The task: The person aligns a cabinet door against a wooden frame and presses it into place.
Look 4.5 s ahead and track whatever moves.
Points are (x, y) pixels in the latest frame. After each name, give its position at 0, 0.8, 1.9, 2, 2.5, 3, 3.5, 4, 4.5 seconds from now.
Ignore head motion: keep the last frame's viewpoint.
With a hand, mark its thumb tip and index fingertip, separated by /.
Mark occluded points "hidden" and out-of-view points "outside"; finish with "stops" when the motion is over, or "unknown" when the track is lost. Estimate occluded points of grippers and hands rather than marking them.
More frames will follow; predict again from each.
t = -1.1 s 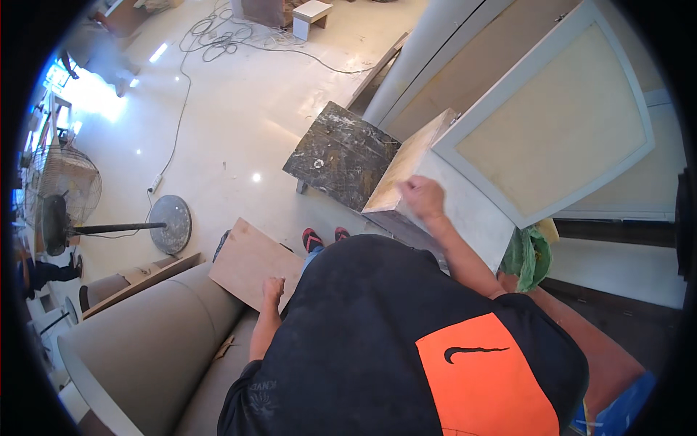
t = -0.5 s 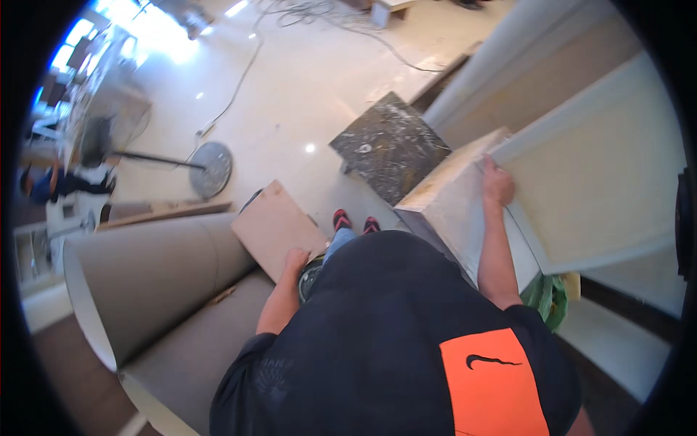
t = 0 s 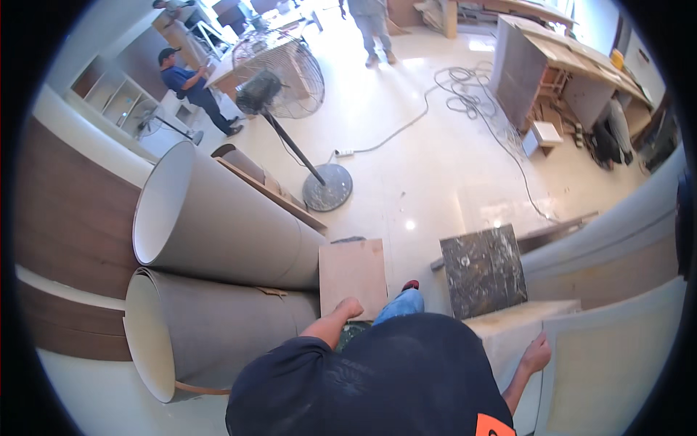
left hand: (358, 306)/(355, 306) (368, 187)/(357, 191) (372, 131)/(364, 139) (371, 132)/(364, 139) (362, 117)/(360, 123) (352, 60)/(349, 65) (333, 63)/(333, 68) (318, 7)/(320, 7) (316, 16)/(317, 17)
right hand: (544, 326)/(536, 338) (470, 219)/(475, 223) (455, 90)/(461, 92) (442, 81)/(447, 83) (420, 62)/(425, 63) (408, 43)/(412, 44) (368, 22)/(372, 25) (318, 5)/(313, 13) (307, 9)/(305, 9)

